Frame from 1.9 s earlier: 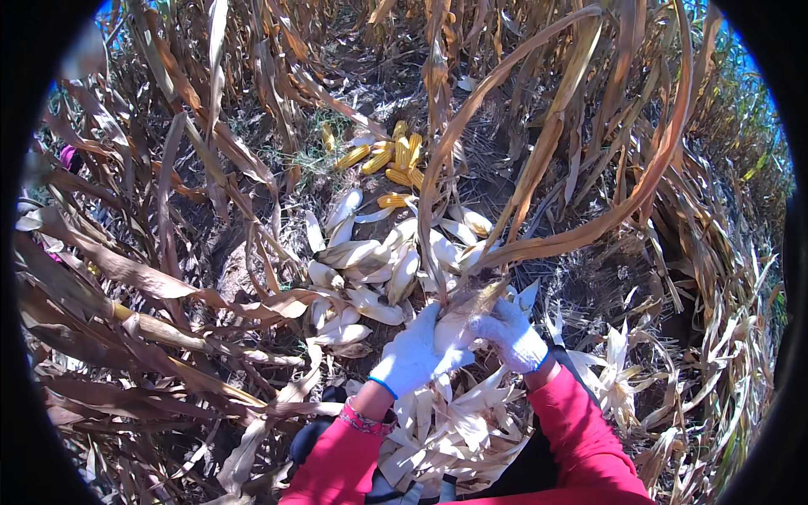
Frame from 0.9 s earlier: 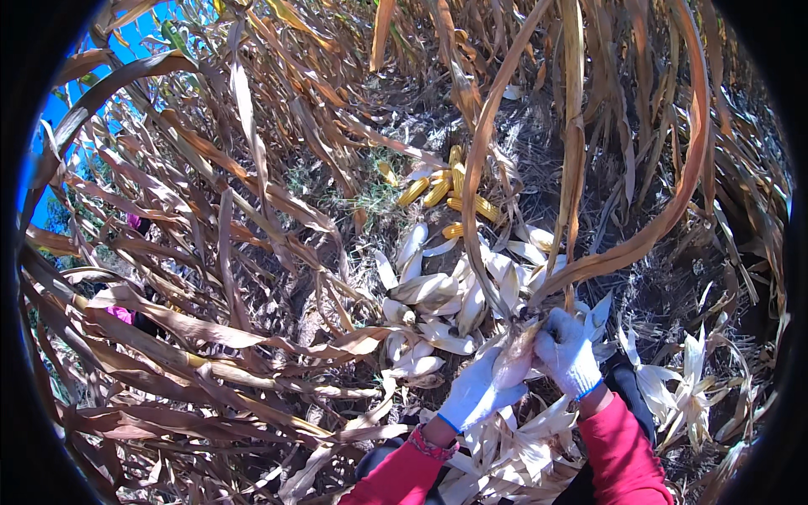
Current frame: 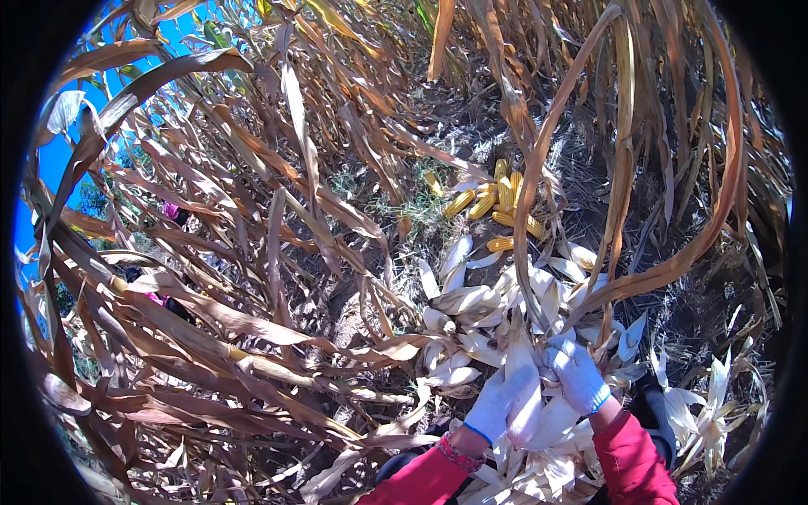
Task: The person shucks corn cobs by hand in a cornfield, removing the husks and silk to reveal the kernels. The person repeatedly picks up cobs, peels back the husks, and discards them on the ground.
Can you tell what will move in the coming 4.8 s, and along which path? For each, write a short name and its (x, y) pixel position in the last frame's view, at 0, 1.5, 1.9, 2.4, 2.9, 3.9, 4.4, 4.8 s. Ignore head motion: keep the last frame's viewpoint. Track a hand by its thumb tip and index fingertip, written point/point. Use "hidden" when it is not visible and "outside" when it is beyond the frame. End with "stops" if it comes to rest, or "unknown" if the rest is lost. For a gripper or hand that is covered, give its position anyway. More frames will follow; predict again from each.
yellow corn cob: (523, 385) (538, 384) (481, 376) (506, 391) (470, 369) (519, 384) (519, 390) (535, 387)
left hand: (522, 368)/(529, 366) (544, 390)/(532, 363) (447, 348)/(464, 343) (498, 356)/(500, 349) (436, 339)/(456, 336) (489, 358)/(498, 359) (480, 352)/(495, 352) (479, 354)/(493, 350)
right hand: (545, 358)/(536, 356) (561, 345)/(551, 344) (515, 445)/(512, 438) (522, 387)/(532, 352) (541, 409)/(544, 402) (512, 423)/(516, 377) (513, 417)/(519, 373) (533, 379)/(540, 362)

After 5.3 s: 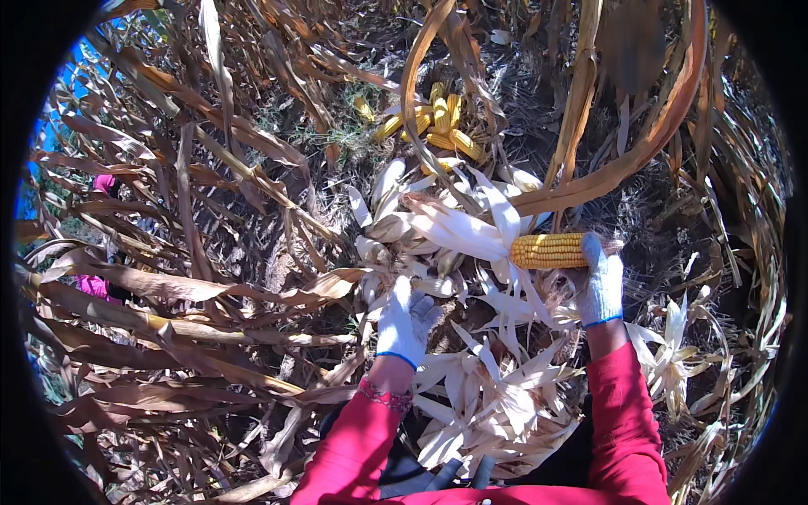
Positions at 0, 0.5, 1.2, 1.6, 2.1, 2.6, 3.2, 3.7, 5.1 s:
yellow corn cob: (555, 251) (447, 326) (467, 365) (472, 357) (465, 348) (472, 358) (485, 385) (477, 350) (467, 371)
pale dry corn husk: (465, 230) (393, 257) (470, 270) (459, 276) (441, 270) (479, 274) (474, 273) (472, 289) (478, 285)
left hand: (400, 283)/(417, 288) (445, 298)/(453, 298) (483, 349)/(495, 343) (484, 337)/(493, 330) (470, 315)/(477, 311) (470, 316)/(488, 318) (506, 356)/(510, 355) (482, 362)/(477, 337) (500, 361)/(490, 330)
right hand: (587, 238)/(578, 236) (483, 345)/(468, 323) (510, 321)/(501, 286) (530, 279)/(547, 259) (500, 337)/(511, 335) (480, 316)/(482, 294) (485, 290)/(480, 289) (500, 258)/(497, 276) (503, 287)/(488, 275)

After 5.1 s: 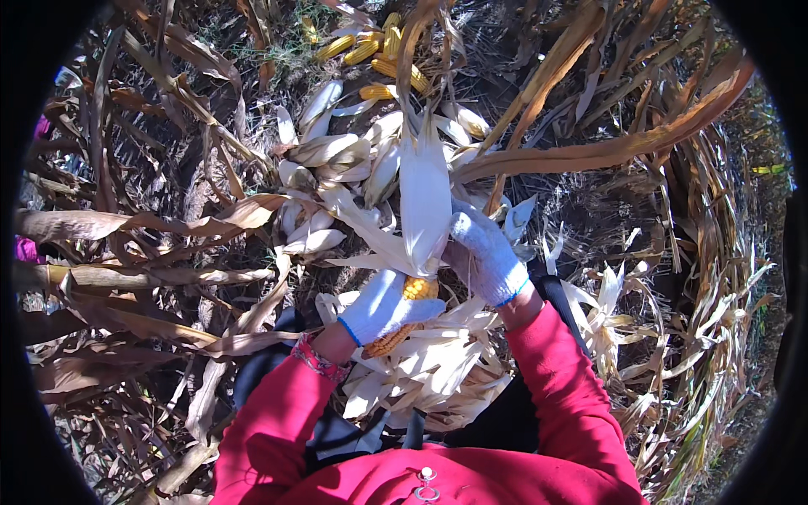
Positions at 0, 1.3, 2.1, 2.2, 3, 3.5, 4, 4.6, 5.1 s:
yellow corn cob: (401, 313) (437, 287) (394, 267) (395, 272) hidden hidden hidden hidden hidden
pale dry corn husk: (420, 215) (416, 211) (328, 220) (323, 220) (365, 321) (375, 315) (375, 305) (363, 304) hidden
corn ear in husk with dark tip: hidden hidden hidden hidden hidden (470, 206) (471, 197) (472, 224) (470, 231)
left hand: (440, 304)/(428, 268) (451, 257)/(448, 248) (355, 209)/(377, 222) (356, 211)/(376, 230) (419, 370)/(421, 360) (431, 356)/(431, 344) (430, 352)/(434, 338) (444, 337)/(443, 323) (425, 276)/(402, 273)
right hand: (452, 220)/(435, 205) (520, 155)/(507, 165) (394, 310)/(396, 282) (394, 316)/(397, 286) (372, 111)/(372, 112) (428, 349)/(436, 337) (465, 203)/(468, 202) (470, 247)/(480, 239) (475, 242)/(477, 226)

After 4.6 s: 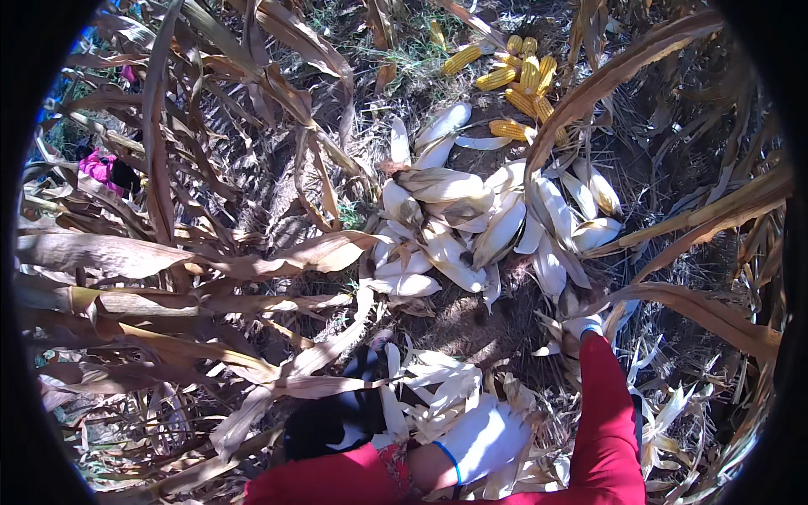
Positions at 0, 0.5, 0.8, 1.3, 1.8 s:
corn ear in husk with dark tip: (574, 309) (580, 345) (539, 391) (503, 379) (536, 410)
left hand: (508, 445)/(513, 428) (518, 390)/(495, 375) (540, 405)/(540, 364) (496, 376)/(487, 318) (517, 380)/(522, 345)
right hand: (562, 327)/(574, 319) (576, 347)/(583, 325) (563, 415)/(561, 384) (639, 323)/(637, 299) (543, 360)/(544, 330)

